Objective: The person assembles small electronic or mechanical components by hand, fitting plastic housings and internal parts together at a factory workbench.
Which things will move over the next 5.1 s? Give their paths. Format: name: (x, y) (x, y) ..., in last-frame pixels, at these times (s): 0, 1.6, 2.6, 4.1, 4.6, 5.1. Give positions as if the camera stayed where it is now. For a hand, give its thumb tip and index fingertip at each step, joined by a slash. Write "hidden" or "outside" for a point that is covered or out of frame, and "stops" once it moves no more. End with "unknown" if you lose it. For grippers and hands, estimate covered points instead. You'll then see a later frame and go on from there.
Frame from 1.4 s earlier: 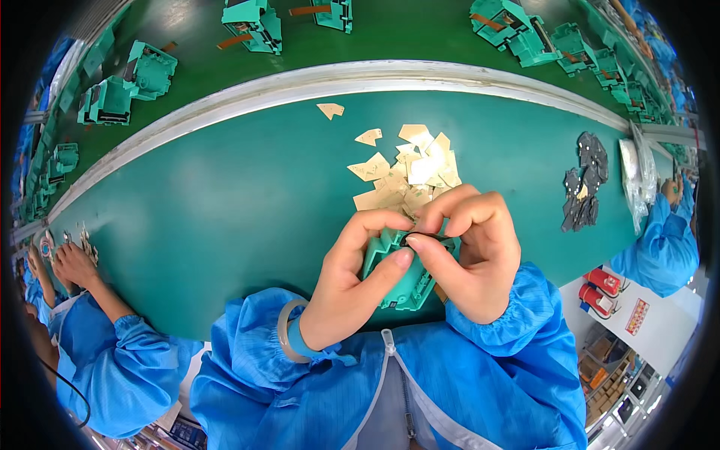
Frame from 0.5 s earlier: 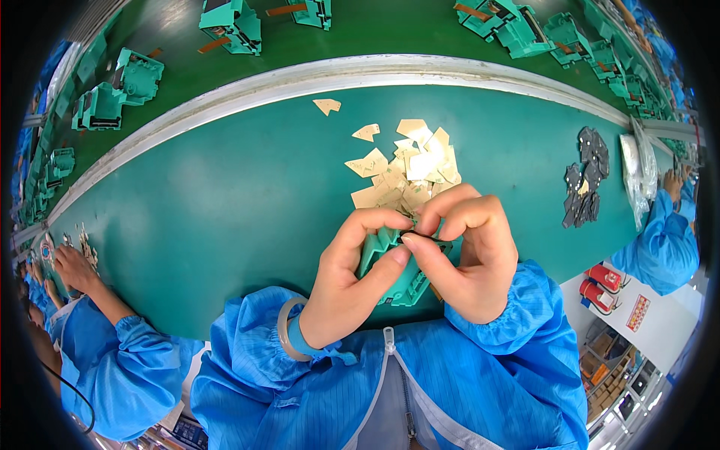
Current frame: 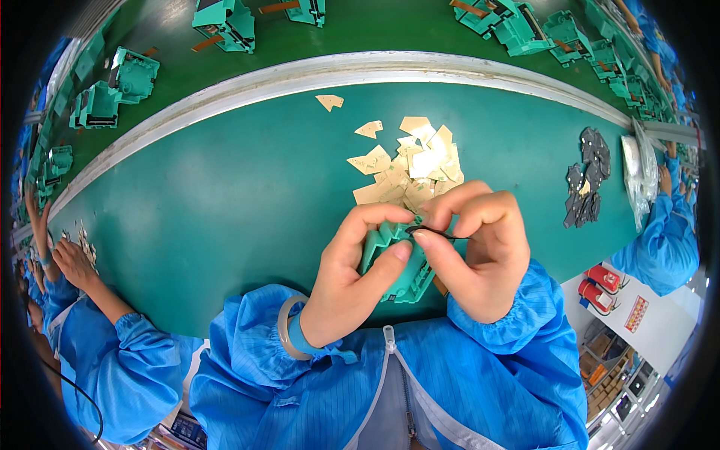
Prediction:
green plastic housing: (398, 263) (429, 250) (412, 243) (413, 255) (419, 255) (449, 254)
black membrane keypad: (430, 231) hidden (456, 260) (459, 260) (464, 254) (491, 261)
left hand: (407, 249)/(408, 216) (430, 235)/(431, 206) (409, 273)/(383, 227) (403, 287)/(385, 246) (411, 290)/(391, 249) (415, 303)/(388, 268)

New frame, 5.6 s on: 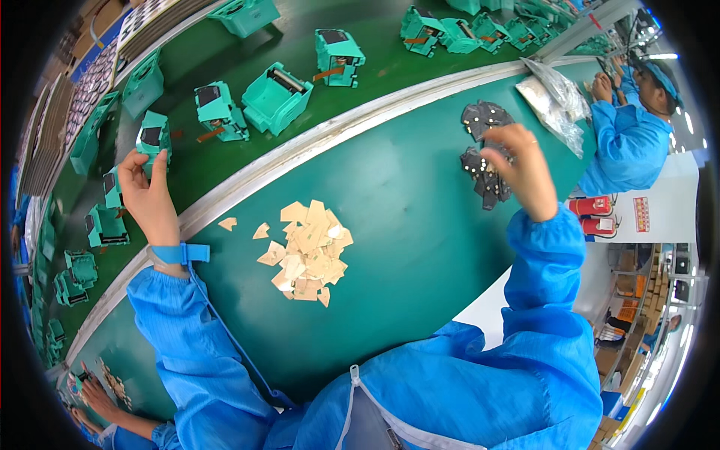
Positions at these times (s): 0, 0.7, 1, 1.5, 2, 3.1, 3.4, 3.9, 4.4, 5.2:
green plastic housing: (153, 141) (157, 160) stops
black membrane keypad: (151, 135) (146, 156) stops
black membrane keypad: hidden (484, 161) (353, 283) (341, 290) (340, 287) (314, 258) (347, 266) (356, 266) (366, 266) (352, 277)
beige backing paper: hidden hidden (353, 284) (341, 290) (337, 285) (341, 252) hidden hidden hidden hidden
left hand: (158, 157)/(143, 158) (182, 197)/(170, 181) (338, 298)/(323, 260) (342, 306)/(340, 293) (344, 298)/(340, 289) (314, 282)/(309, 269) (348, 280)/(329, 254) (365, 273)/(358, 261) (366, 274)/(358, 265) (359, 283)/(331, 263)
right hand: (491, 152)/(492, 134) (489, 171)/(487, 160) (376, 275)/(342, 249) (360, 289)/(346, 274) (358, 293)/(349, 280) (357, 257)/(352, 246) (359, 265)/(342, 252) (388, 261)/(348, 244) (380, 263)/(371, 252) (387, 223)/(388, 215)

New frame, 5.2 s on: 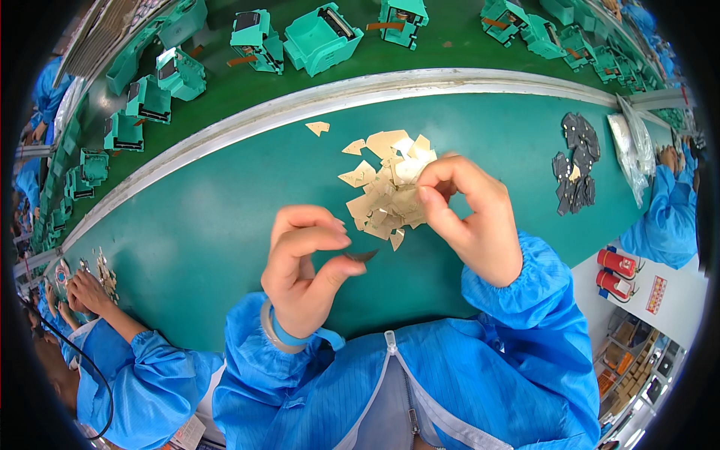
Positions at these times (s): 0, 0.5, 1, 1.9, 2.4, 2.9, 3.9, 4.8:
green plastic housing: (322, 39) (322, 39) (322, 39) (413, 229) (426, 248) (421, 240) (411, 218) (416, 234)
black membrane keypad: (362, 256) (399, 292) (425, 263) (470, 207) (450, 217) (441, 216) (429, 250) (433, 244)
left hand: (368, 265)/(343, 234) (381, 297)/(371, 202) (321, 135)/(330, 100) (362, 215)/(363, 179) (429, 243)/(427, 206) (425, 237)/(422, 205) (415, 266)/(381, 223) (422, 286)/(399, 241)
right hand: (423, 207)/(427, 199) (402, 294)/(391, 282) (444, 221)/(458, 201) (458, 221)/(491, 200) (443, 226)/(470, 211) (436, 225)/(459, 212) (429, 263)/(449, 255) (425, 259)/(448, 227)

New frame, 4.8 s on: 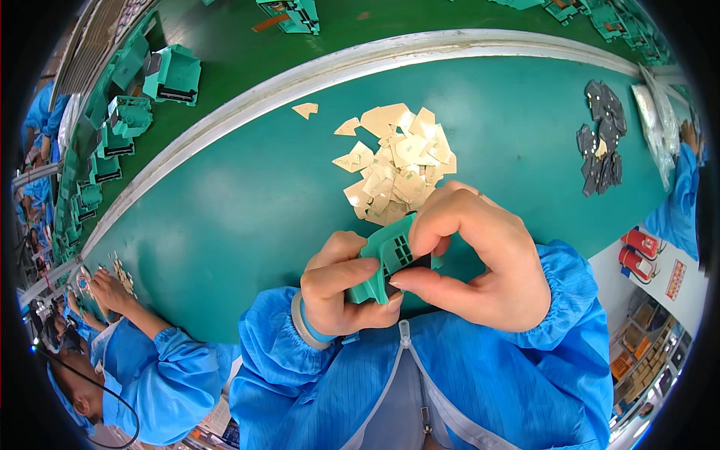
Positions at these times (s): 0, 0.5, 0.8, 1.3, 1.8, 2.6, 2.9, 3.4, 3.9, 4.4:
green plastic housing: (389, 259) (394, 252) (399, 252) (411, 254) (241, 92) (221, 46) stops
black membrane keypad: (409, 270) (416, 262) (420, 261) (424, 260) (224, 101) (203, 42) stops
black membrane keypad: hidden hidden hidden hidden hidden hidden (617, 150) (484, 221) (458, 216) (465, 213)
beige backing paper: hidden hidden hidden hidden hidden hidden hidden (484, 224) (456, 214) (463, 209)
left hand: (408, 305)/(371, 264) (414, 299)/(379, 259) (418, 298)/(387, 259) (426, 298)/(396, 262) (235, 134)/(205, 103) (232, 105)/(186, 92) (328, 219)/(320, 179) (461, 238)/(465, 220) (447, 224)/(452, 213) (453, 223)/(457, 207)
right hand: (404, 283)/(425, 255) (409, 273)/(429, 249) (417, 265)/(428, 245) (441, 214)/(443, 174) (604, 172)/(609, 160) (603, 164)/(611, 150) (618, 163)/(621, 160) (504, 224)/(498, 199) (473, 227)/(472, 203) (478, 225)/(478, 201)

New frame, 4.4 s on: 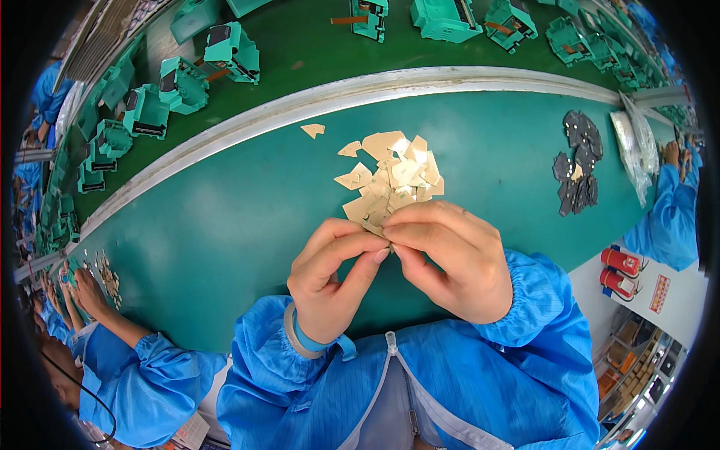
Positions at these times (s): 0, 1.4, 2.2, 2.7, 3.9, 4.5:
green plastic housing: (446, 17) (446, 17) (446, 17) (446, 17) (446, 17) (423, 248)
black membrane keypad: (389, 244) (385, 227) (387, 231) (360, 209) hidden (471, 174)
beige backing paper: (387, 241) (393, 214) hidden hidden hidden hidden
left hand: (380, 253)/(382, 239) (373, 235)/(379, 218) (378, 240)/(378, 228) (349, 226)/(344, 197) (348, 219)/(363, 190) (426, 241)/(426, 195)
right hand: (403, 255)/(398, 234) (410, 213)/(402, 203) (404, 236)/(395, 221) (418, 194)/(422, 191) (420, 38)/outside (468, 182)/(470, 140)

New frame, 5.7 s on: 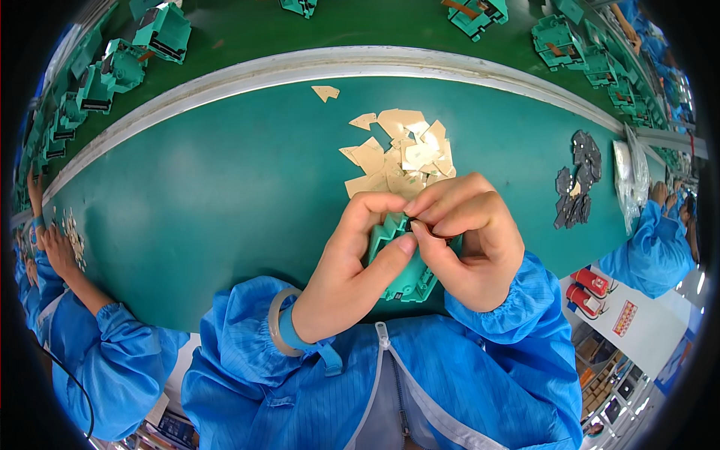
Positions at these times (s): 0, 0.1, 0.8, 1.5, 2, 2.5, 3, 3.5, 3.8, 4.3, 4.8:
green plastic housing: (406, 261) (406, 259) (404, 245) (391, 227) (403, 231) (411, 232) (416, 233) (425, 228) (447, 223) (380, 193) (248, 5)
black membrane keypad: (433, 228) (432, 227) (426, 216) (399, 281) (430, 244) (433, 245) (435, 248) (430, 238) (442, 237) hidden hidden
left hand: (410, 241)/(408, 207) (411, 240)/(410, 207) (409, 240)/(405, 206) (390, 277)/(366, 219) (408, 273)/(390, 225) (416, 278)/(398, 231) (421, 282)/(412, 236) (420, 274)/(410, 247) (429, 284)/(407, 244) (335, 206)/(337, 175) (256, 3)/outside
right hand: (415, 230)/(440, 230) (416, 229)/(441, 229) (421, 224)/(439, 212) (401, 286)/(408, 300) (424, 264)/(443, 236) (421, 265)/(447, 241) (434, 256)/(451, 241) (443, 245)/(454, 191) (450, 232)/(492, 122) (448, 177)/(442, 143) (524, 163)/(519, 155)

